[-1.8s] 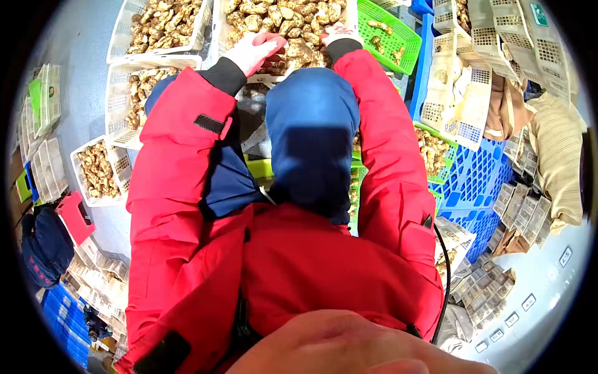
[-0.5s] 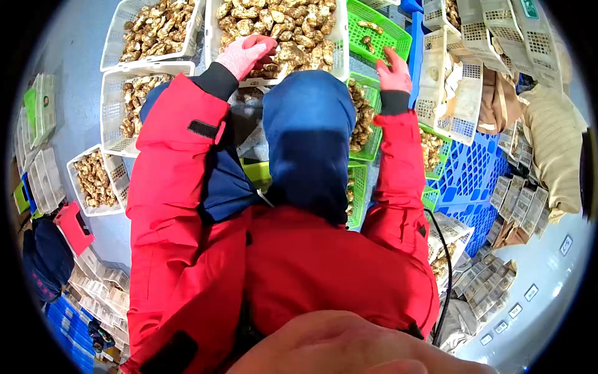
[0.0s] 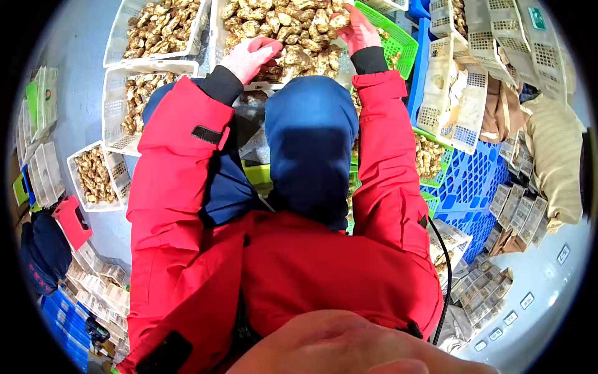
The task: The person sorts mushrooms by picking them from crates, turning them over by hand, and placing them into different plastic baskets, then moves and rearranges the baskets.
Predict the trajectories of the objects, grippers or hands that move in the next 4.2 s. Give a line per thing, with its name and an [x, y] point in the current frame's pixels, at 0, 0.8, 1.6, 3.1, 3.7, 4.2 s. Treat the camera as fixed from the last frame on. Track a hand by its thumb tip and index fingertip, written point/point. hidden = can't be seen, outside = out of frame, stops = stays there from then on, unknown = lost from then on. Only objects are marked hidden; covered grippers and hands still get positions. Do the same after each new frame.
pale brown mushroom: [340, 20] [326, 22] hidden hidden hidden hidden
left hand: [279, 45]/[282, 47] [278, 41]/[287, 38] [269, 35]/[281, 38] [270, 35]/[281, 34] [263, 34]/[270, 38] [260, 43]/[270, 45]
right hand: [353, 15]/[345, 8] [335, 20]/outside [330, 25]/[334, 21] [352, 24]/[349, 2] [420, 169]/[425, 170] [386, 171]/[401, 172]

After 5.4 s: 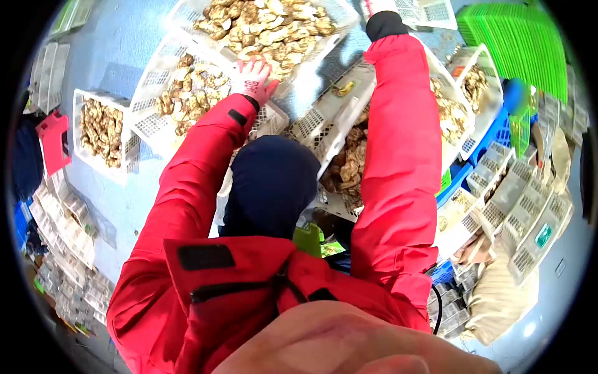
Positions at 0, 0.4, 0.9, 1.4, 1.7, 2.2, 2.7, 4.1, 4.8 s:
large white perforated crate: [425, 12] outside outside [427, 52] [419, 237] [401, 193] [388, 162] [400, 186] [420, 192]
left hand: [275, 82]/[271, 66] [271, 75]/[271, 62] [272, 76]/[270, 65] [223, 68]/[247, 34] [347, 286]/[356, 263] [363, 286]/[352, 284] [352, 291]/[356, 285] [375, 248]/[365, 236] [398, 235]/[390, 237]
right hand: outside [367, 4]/[379, 2] outside [453, 145]/[468, 132] [425, 293]/[430, 298] [445, 220]/[451, 204] [404, 106]/[405, 93] [374, 263]/[377, 261] [371, 254]/[369, 253]

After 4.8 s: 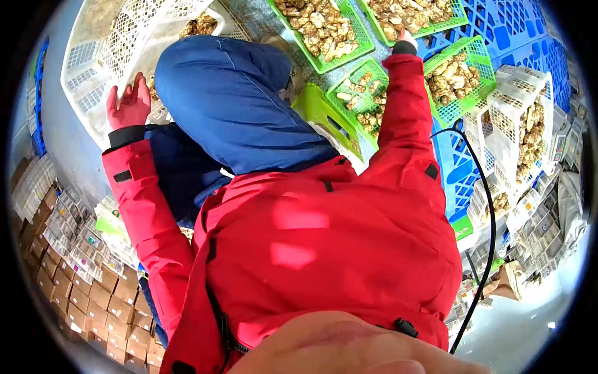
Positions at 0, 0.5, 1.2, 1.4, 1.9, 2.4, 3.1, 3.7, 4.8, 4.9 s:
large white perforated crate: [126, 45] [121, 59] [119, 62] [115, 67] [105, 78] stops
white-stemmed mushroom: hidden hidden hidden [343, 42] [297, 30] [298, 24] [327, 27] [367, 31] hidden hidden
left hand: [114, 90]/[127, 87] [113, 99]/[128, 92] [119, 103]/[139, 101] [113, 107]/[134, 101] [269, 23]/[285, 13] [229, 26]/[238, 2] [222, 30]/[249, 20] [224, 27]/[252, 18] [159, 33]/[193, 16] [102, 59]/[127, 33]
right hand: [396, 33]/[398, 36] [417, 40]/[418, 46] [332, 44]/[333, 40] [345, 38]/[341, 34] [326, 39]/[317, 24] [297, 43]/[298, 4] [334, 33]/[315, 1] [363, 40]/[358, 17] [371, 49]/[369, 33] [380, 53]/[375, 44]

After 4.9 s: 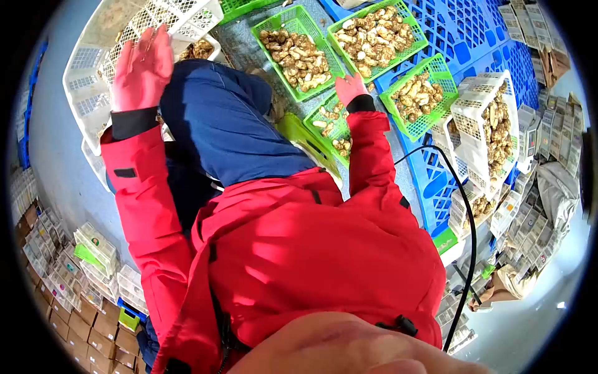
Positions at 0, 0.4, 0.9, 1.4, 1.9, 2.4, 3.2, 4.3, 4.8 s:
large white perforated crate: [117, 49] [126, 59] [117, 70] [90, 72] hidden [29, 120] [132, 34] [169, 31] [186, 20]
green plastic basket: [377, 39] [377, 37] [409, 28] outside hidden outside outside outside [456, 49]
left hand: [131, 48]/[156, 32] [90, 121]/[103, 115] [104, 119]/[126, 114] [75, 112]/[85, 101] [29, 120]/[30, 125] [46, 126]/[47, 125] [95, 75]/[99, 71] [122, 66]/[126, 70] [122, 67]/[129, 66]
right hand: [351, 79]/[347, 71] [341, 58]/[347, 64] [402, 79]/[387, 71] outside outside outside outside outside [452, 85]/[449, 82]

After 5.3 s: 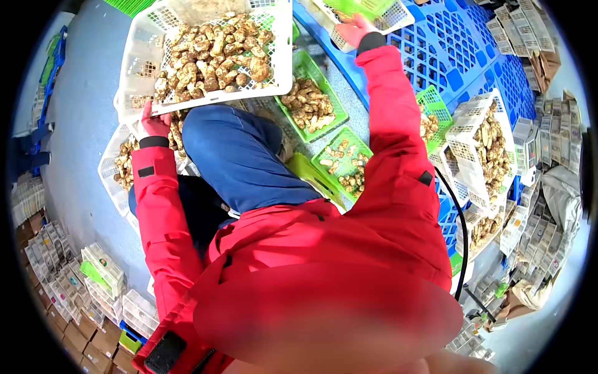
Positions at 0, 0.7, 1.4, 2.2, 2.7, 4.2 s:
large white perforated crate: [207, 56] [224, 63] [403, 82] [398, 69] [393, 61] [357, 94]
green plastic basket: [363, 7] [355, 15] [344, 27] stops
left hand: [147, 104]/[154, 103] [153, 91]/[159, 96] [160, 89]/[183, 82] [138, 120]/[154, 112] [147, 119]/[161, 111] [290, 93]/[285, 90]
right hand: [362, 16]/[351, 17] [298, 56]/[297, 59] [379, 105]/[377, 107] [364, 88]/[373, 88] [381, 80]/[358, 68] [379, 137]/[372, 137]

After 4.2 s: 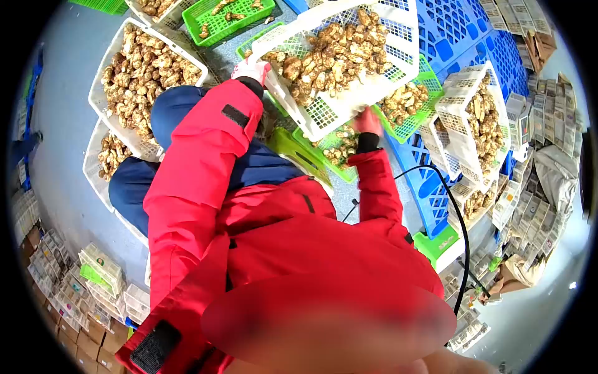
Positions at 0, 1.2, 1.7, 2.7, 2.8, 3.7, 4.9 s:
large white perforated crate: [336, 62] [115, 41] [118, 47] [122, 37] [115, 41] [330, 13] [250, 14]
left hand: [263, 66]/[258, 62] [124, 121]/[124, 119] [121, 123]/[123, 116] [125, 122]/[128, 117] [124, 120]/[125, 115] [161, 43]/[180, 37] [96, 150]/[105, 138]
right hand: [363, 107]/[356, 108] [321, 10]/[334, 1] [270, 2]/outside outside [169, 1]/[180, 0] [382, 53]/[392, 49] [123, 82]/[124, 69]

